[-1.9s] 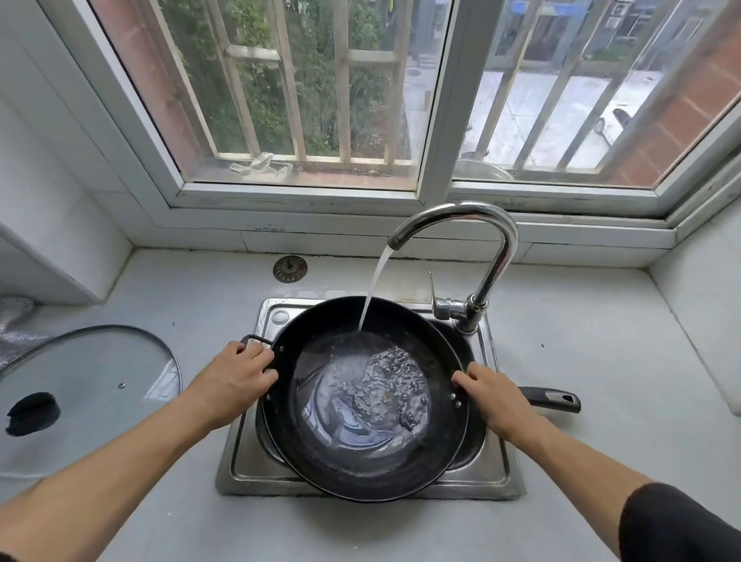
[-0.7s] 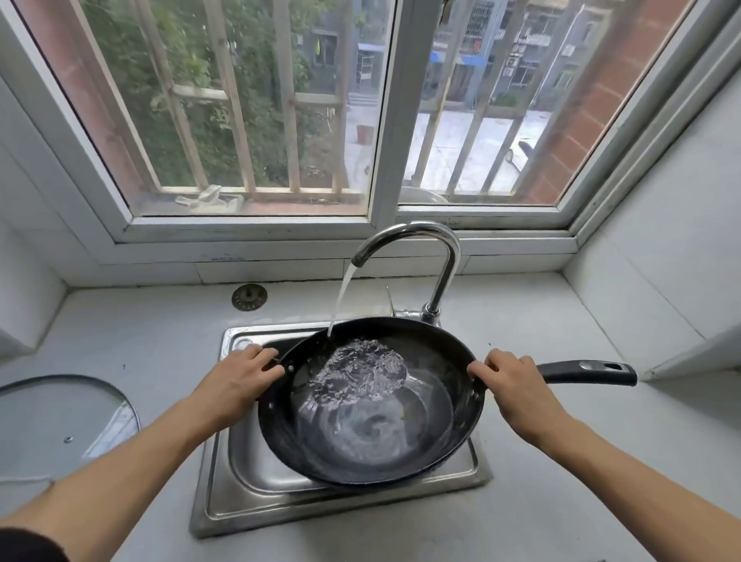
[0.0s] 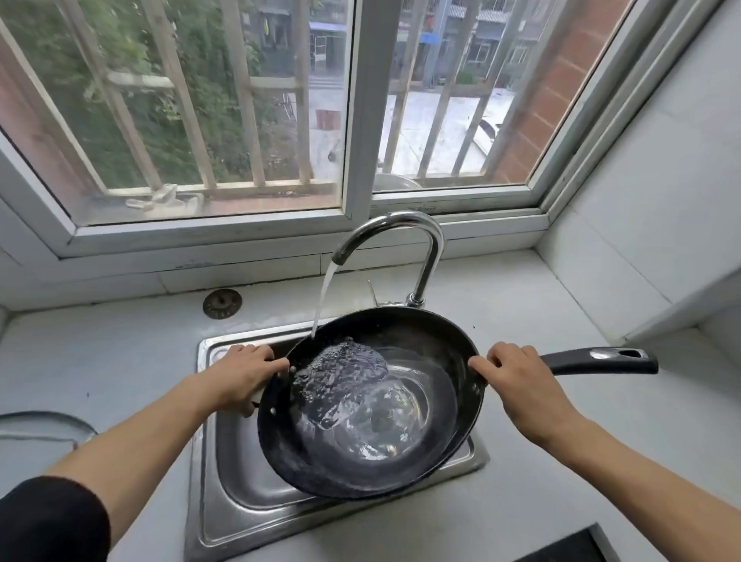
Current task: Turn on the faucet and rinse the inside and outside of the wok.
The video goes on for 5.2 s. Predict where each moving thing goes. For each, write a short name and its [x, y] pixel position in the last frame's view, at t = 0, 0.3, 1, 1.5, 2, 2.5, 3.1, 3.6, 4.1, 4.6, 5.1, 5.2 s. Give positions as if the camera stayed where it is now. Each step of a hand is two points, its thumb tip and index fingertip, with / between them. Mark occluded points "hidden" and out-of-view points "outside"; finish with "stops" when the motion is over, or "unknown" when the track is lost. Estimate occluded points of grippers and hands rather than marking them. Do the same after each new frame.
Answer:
black wok: [370, 402] [375, 402] [387, 381] [392, 373] [390, 357] [373, 336] [341, 320] [302, 316] [254, 313] [226, 327] [216, 362] [214, 366]
left hand: [248, 415]/[283, 371] [253, 410]/[288, 367] [266, 392]/[295, 351] [278, 389]/[306, 341] [274, 373]/[299, 325] [241, 338]/[276, 305] [221, 354]/[232, 302] [166, 361]/[182, 303] [95, 363]/[119, 300] [43, 381]/[84, 310] [9, 439]/[64, 345] [0, 443]/[57, 351]
right hand: [531, 394]/[488, 373] [533, 397]/[488, 374] [542, 389]/[498, 367] [551, 403]/[505, 374] [531, 401]/[492, 374] [501, 383]/[471, 358] [465, 361]/[439, 341] [427, 349]/[404, 331] [383, 342]/[364, 322] [361, 338]/[341, 322] [353, 348]/[334, 334] [352, 350]/[333, 337]

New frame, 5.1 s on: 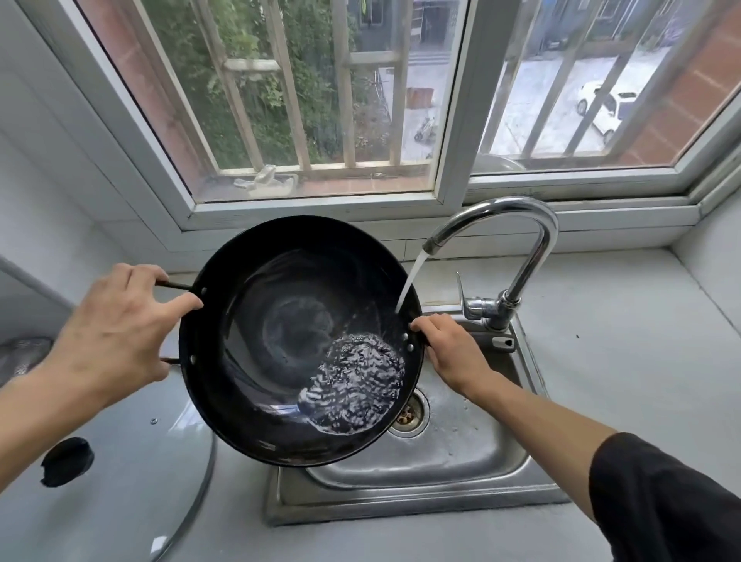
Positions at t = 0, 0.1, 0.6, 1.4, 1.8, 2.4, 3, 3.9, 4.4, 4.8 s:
black wok: [301, 341] [299, 345] [311, 390] [377, 408] [403, 409] [429, 402] [439, 383] [405, 437] [404, 444] [398, 437]
left hand: [139, 385]/[180, 310] [132, 388]/[175, 315] [173, 425]/[210, 352] [236, 444]/[278, 393] [261, 439]/[304, 404] [308, 425]/[336, 372] [315, 401]/[334, 342] [259, 444]/[293, 419] [261, 453]/[292, 436] [251, 446]/[285, 425]
right hand: [435, 344]/[416, 327] [433, 346]/[414, 330] [440, 358]/[421, 346] [513, 358]/[491, 349] [551, 362]/[521, 352] [598, 366]/[559, 348] [609, 384]/[571, 362] [542, 402]/[513, 389] [541, 398]/[519, 386] [528, 392]/[508, 380]

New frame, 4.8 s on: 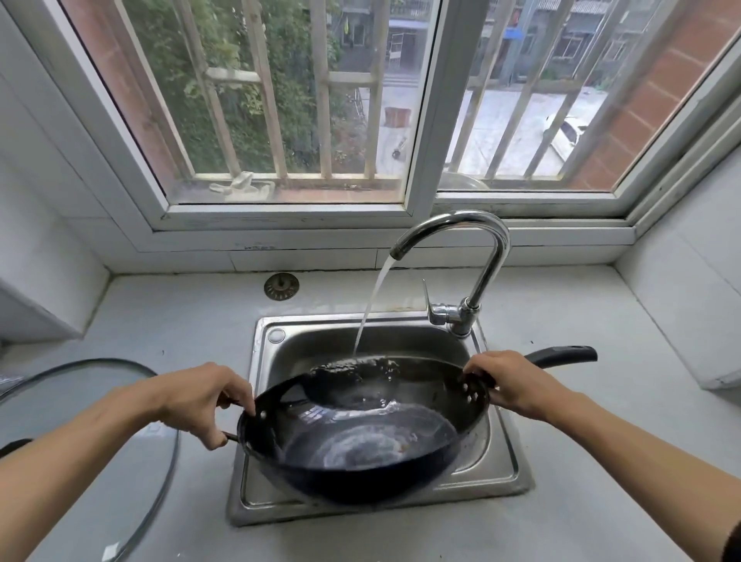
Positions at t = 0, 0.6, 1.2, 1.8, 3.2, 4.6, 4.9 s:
black wok: [362, 431] [368, 431] [371, 404] [357, 386] [381, 357] [358, 338] [345, 337]
left hand: [217, 440]/[252, 421] [227, 439]/[261, 417] [243, 377]/[225, 372] [236, 375]/[224, 380] [276, 346]/[262, 339] [256, 318]/[242, 315] [242, 327]/[226, 326]
right hand: [483, 389]/[466, 378] [483, 394]/[472, 382] [502, 381]/[485, 373] [493, 381]/[488, 365] [490, 369]/[477, 320] [468, 356]/[453, 305] [457, 345]/[436, 294]

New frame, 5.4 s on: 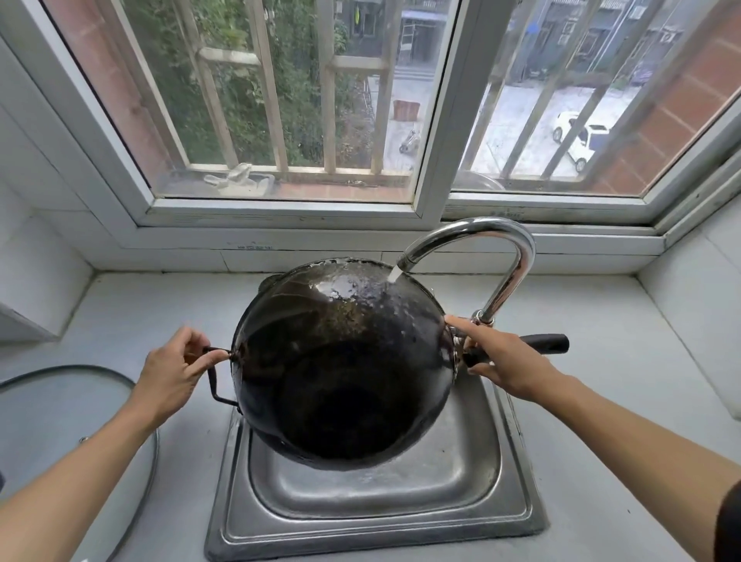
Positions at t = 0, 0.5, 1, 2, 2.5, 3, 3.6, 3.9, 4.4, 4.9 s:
black wok: [344, 364] [373, 368] [383, 390] [357, 420] [359, 433] [360, 432] [361, 432] [361, 398] [365, 375] [363, 390]
left hand: [225, 353]/[207, 353] [260, 342]/[241, 339] [260, 371]/[249, 369] [234, 415]/[202, 410] [218, 479]/[208, 448] [245, 444]/[275, 367] [247, 439]/[277, 364] [240, 412]/[268, 338] [245, 413]/[263, 347] [240, 417]/[255, 370]
right hand: [471, 370]/[444, 316] [497, 393]/[480, 334] [514, 415]/[504, 371] [501, 410]/[487, 395] [497, 425]/[482, 408] [489, 424]/[459, 391] [495, 424]/[461, 392] [495, 406]/[464, 373] [502, 403]/[471, 367] [511, 434]/[477, 395]

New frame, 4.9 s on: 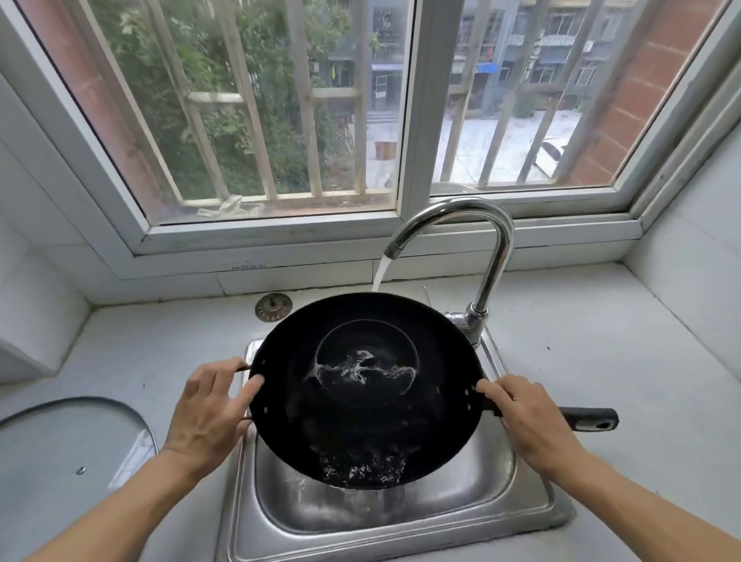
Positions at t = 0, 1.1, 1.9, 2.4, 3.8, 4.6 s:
black wok: [366, 390] [371, 364] [398, 347] [405, 344] [325, 355] [343, 368]
left hand: [242, 433]/[255, 380] [277, 380]/[251, 336] [290, 339]/[290, 306] [301, 333]/[298, 299] [242, 428]/[196, 381] [237, 460]/[224, 372]
right hand: [521, 420]/[481, 383] [509, 400]/[485, 358] [517, 402]/[505, 362] [526, 405]/[512, 362] [471, 329]/[441, 308] [484, 355]/[452, 317]

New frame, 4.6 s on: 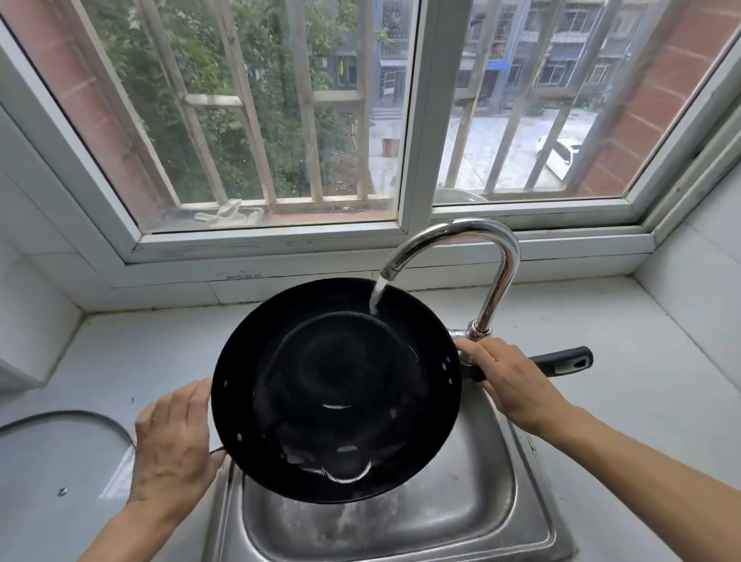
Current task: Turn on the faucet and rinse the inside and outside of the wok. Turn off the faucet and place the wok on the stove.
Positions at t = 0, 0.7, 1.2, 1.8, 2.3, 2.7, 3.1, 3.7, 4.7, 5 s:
black wok: [336, 390] [345, 418] [345, 464] [352, 468] [354, 469] [355, 456] [356, 451] [358, 458] [354, 462] [355, 464]
left hand: [223, 484]/[213, 392] [203, 469]/[224, 370] [216, 479]/[246, 392] [226, 470]/[254, 388] [226, 452]/[252, 395] [250, 423]/[242, 396] [254, 422]/[241, 394] [248, 430]/[242, 399] [203, 460]/[251, 402] [202, 448]/[254, 405]
right hand: [485, 380]/[452, 340] [504, 401]/[477, 362] [502, 443]/[473, 407] [497, 449]/[474, 415] [462, 422]/[458, 387] [420, 363]/[425, 327] [410, 347]/[418, 316] [419, 331]/[432, 299] [499, 499]/[463, 438] [492, 483]/[461, 431]

